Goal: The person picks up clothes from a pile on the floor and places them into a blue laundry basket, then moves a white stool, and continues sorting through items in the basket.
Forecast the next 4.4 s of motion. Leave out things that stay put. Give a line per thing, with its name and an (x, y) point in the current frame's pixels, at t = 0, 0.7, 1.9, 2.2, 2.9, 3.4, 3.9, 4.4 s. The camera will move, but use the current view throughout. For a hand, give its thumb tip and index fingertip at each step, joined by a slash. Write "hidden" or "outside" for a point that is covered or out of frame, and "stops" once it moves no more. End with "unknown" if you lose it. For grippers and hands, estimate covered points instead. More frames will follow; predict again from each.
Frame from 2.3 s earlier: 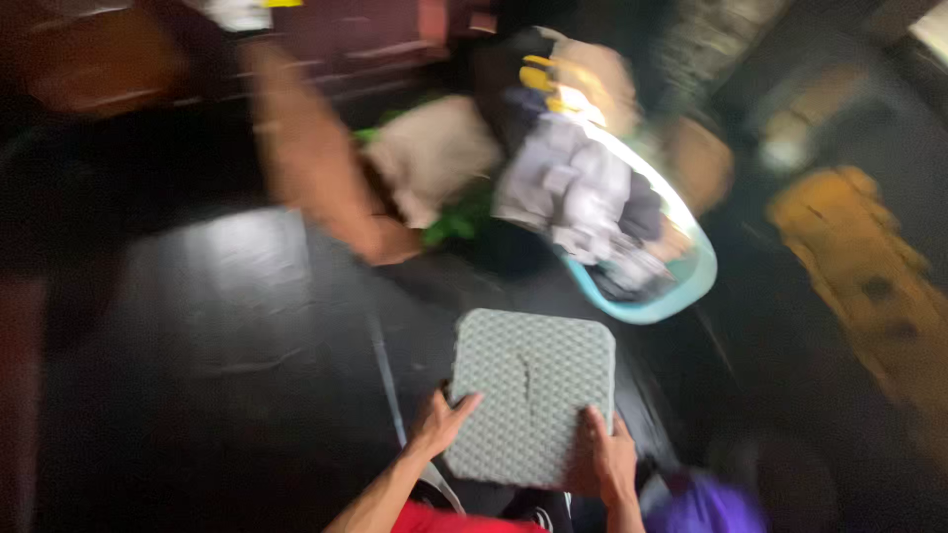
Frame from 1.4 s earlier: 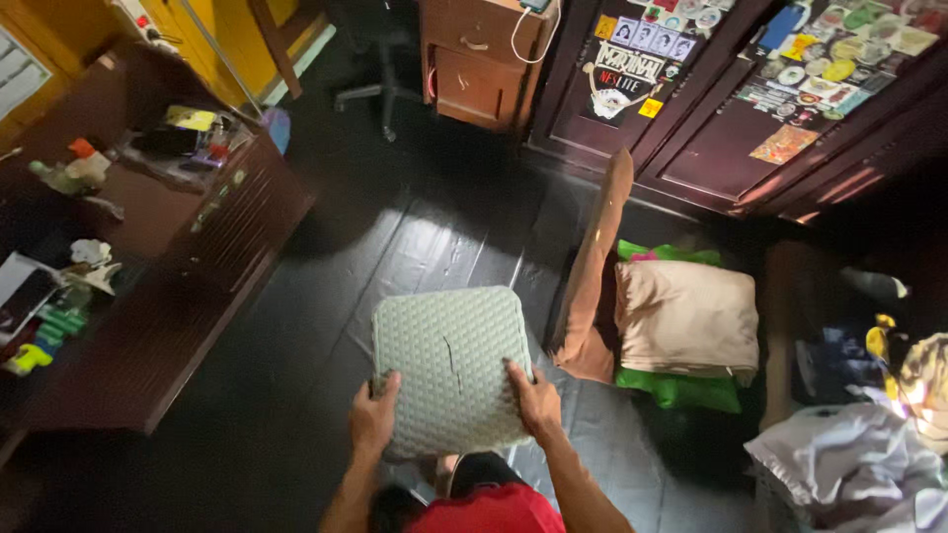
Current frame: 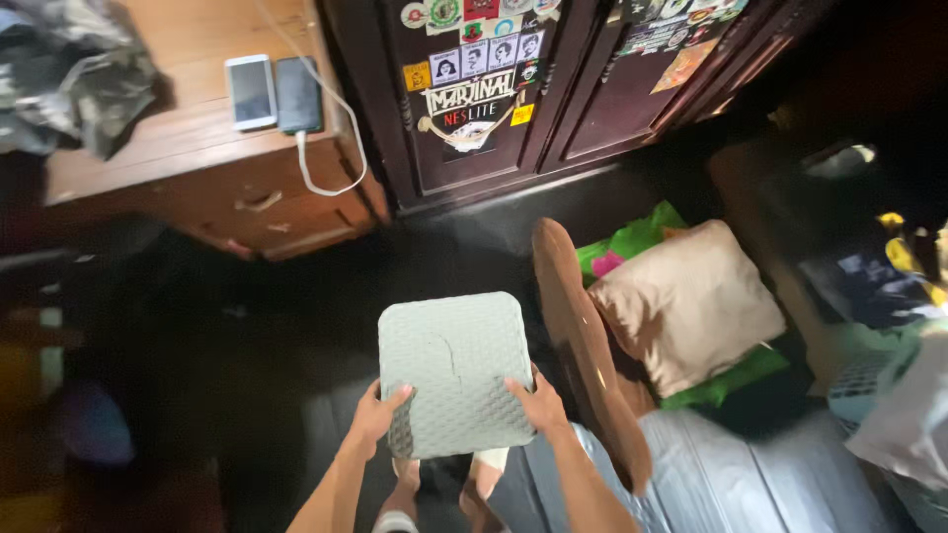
pale plastic stool: (455, 373) (440, 305) (461, 283) stops
brown cushioned floor chair: (590, 355) (590, 355) (596, 355) (586, 357) (559, 224) (580, 223) (601, 178) (619, 150)
folded beige blanket: (690, 305) (690, 305) (690, 305) (704, 350) (637, 327) (642, 329) (644, 289) (676, 266)
green pillow: (718, 378) (718, 378) (718, 378) (729, 432) (613, 402) (565, 363) (569, 315) (595, 287)
left hand: (407, 386)/(392, 378) (405, 312)/(385, 299) (636, 406)/(594, 378) (628, 405)/(593, 372) (544, 272)/(533, 234) (564, 225)/(555, 201) (588, 146)/(574, 127) (622, 112)/(612, 96)
right hand: (508, 384)/(530, 360) (485, 326)/(510, 311) (665, 491)/(677, 482) (641, 490)/(658, 484) (592, 305)/(589, 300) (599, 237)/(612, 230) (638, 177)/(648, 170) (661, 174)/(669, 168)

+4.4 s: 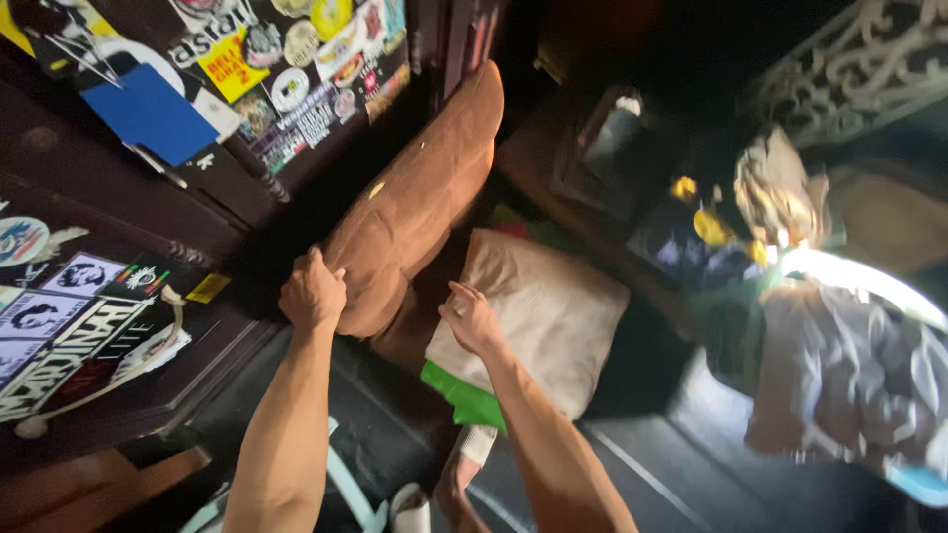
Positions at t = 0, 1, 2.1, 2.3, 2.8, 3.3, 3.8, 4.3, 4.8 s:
pale plastic stool: (344, 489) outside (381, 528) stops
brown cushioned floor chair: (412, 215) (430, 163) stops
folded beige blanket: (536, 318) (545, 285) stops
green pillow: (462, 397) (507, 372) stops
blue laundry basket: (852, 378) (852, 378) (852, 378) (852, 378) (852, 378) (852, 378) (852, 378) (852, 378) (832, 326)
light gray garment: (844, 378) (844, 378) (844, 378) (844, 378) (844, 378) (844, 378) (816, 337) (808, 339) (833, 365)
left hand: (345, 268)/(319, 250) outside outside outside outside outside (947, 335)/(913, 291) outside outside
right hand: (444, 310)/(453, 286) outside/(309, 522) outside outside outside outside outside outside outside

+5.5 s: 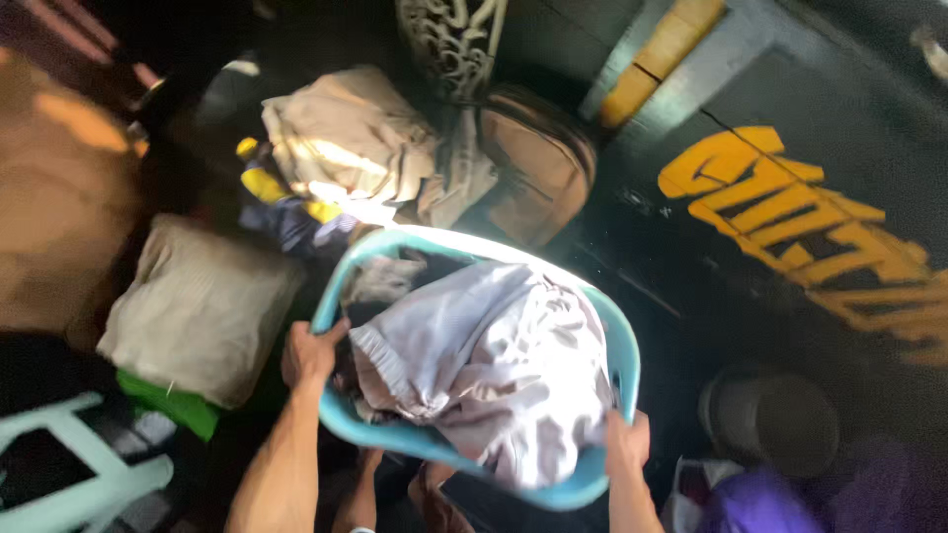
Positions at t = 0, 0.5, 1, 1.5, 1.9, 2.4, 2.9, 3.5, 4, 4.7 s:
blue laundry basket: (477, 367) (421, 491) outside outside outside outside stops
light gray garment: (489, 363) (489, 363) (489, 363) (489, 363) (489, 363) outside outside outside outside outside
left hand: (349, 330)/(315, 335) outside outside outside outside outside outside outside outside outside
right hand: (609, 411)/(623, 410) (566, 471)/(588, 454) outside outside outside outside outside outside outside outside

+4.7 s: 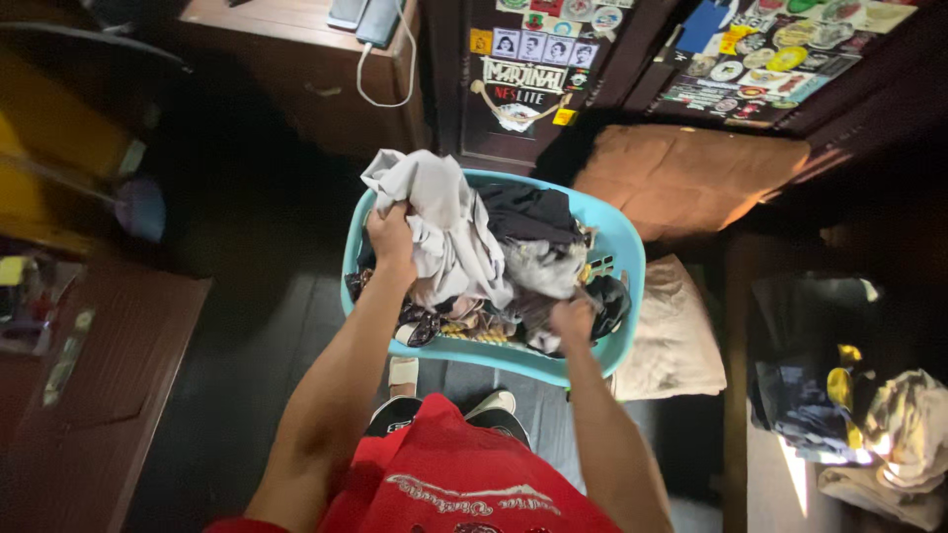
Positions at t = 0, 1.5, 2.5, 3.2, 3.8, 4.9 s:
light gray garment: (440, 230) (420, 241) (437, 221) (427, 223) stops
black garment: (526, 215) (526, 215) (526, 215) (526, 215) (526, 215) (460, 254)
small gray striped cloth: (379, 250) (379, 250) (379, 250) (417, 229) (510, 242) (514, 233)
cream garment with olive trim: hidden hidden hidden (260, 172) (260, 172) (244, 119)
left hand: (401, 201)/(399, 196) (437, 277)/(429, 247) (485, 287)/(490, 261) (407, 260)/(372, 214) (496, 280)/(496, 257) (222, 70)/(234, 60)
right hand: (558, 295)/(582, 285) (493, 328)/(526, 299) (537, 287)/(556, 279) (581, 331)/(617, 335) (499, 312)/(523, 281) (512, 284)/(533, 267)

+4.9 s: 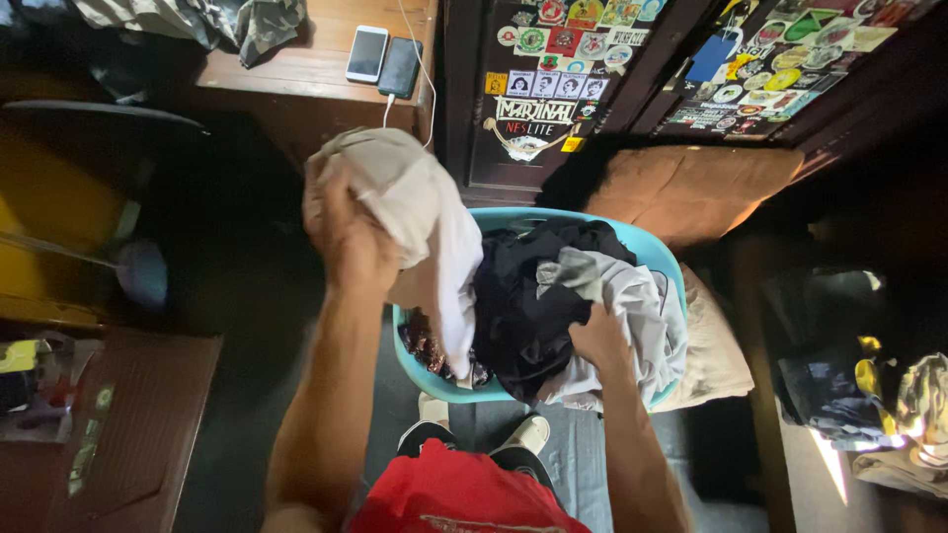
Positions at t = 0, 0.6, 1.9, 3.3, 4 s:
black garment: (530, 303) (499, 249) stops
cream garment with olive trim: (415, 230) (607, 317) (521, 364) stops
brown patterned garment: (427, 343) (427, 320) (490, 305) (479, 308) (477, 313)
left hand: (342, 169)/(346, 157) (478, 346)/(463, 295) (451, 318)/(457, 316) (402, 271)/(412, 263) (479, 270)/(485, 264)
right hand: (578, 325)/(592, 305) (762, 295)/(737, 278) (512, 310)/(515, 301) (555, 270)/(540, 256) (517, 274)/(515, 267)

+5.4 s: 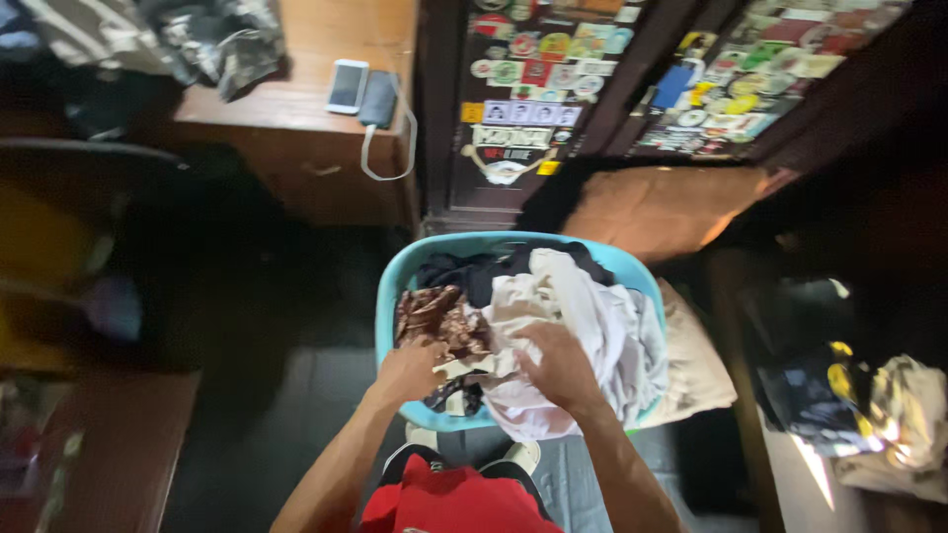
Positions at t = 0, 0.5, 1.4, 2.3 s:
light gray garment: (630, 348) (624, 337) (612, 321) (643, 354)
black garment: (474, 271) (474, 271) (474, 271) (536, 316)
cream garment with olive trim: (541, 333) (553, 336) (470, 331) (452, 307)
left hand: (445, 374)/(449, 346) (560, 353)/(586, 312) (442, 309)/(457, 281) (561, 303)/(560, 291)
right hand: (515, 355)/(517, 335) (561, 350)/(550, 349) (637, 337)/(664, 326) (588, 275)/(586, 250)

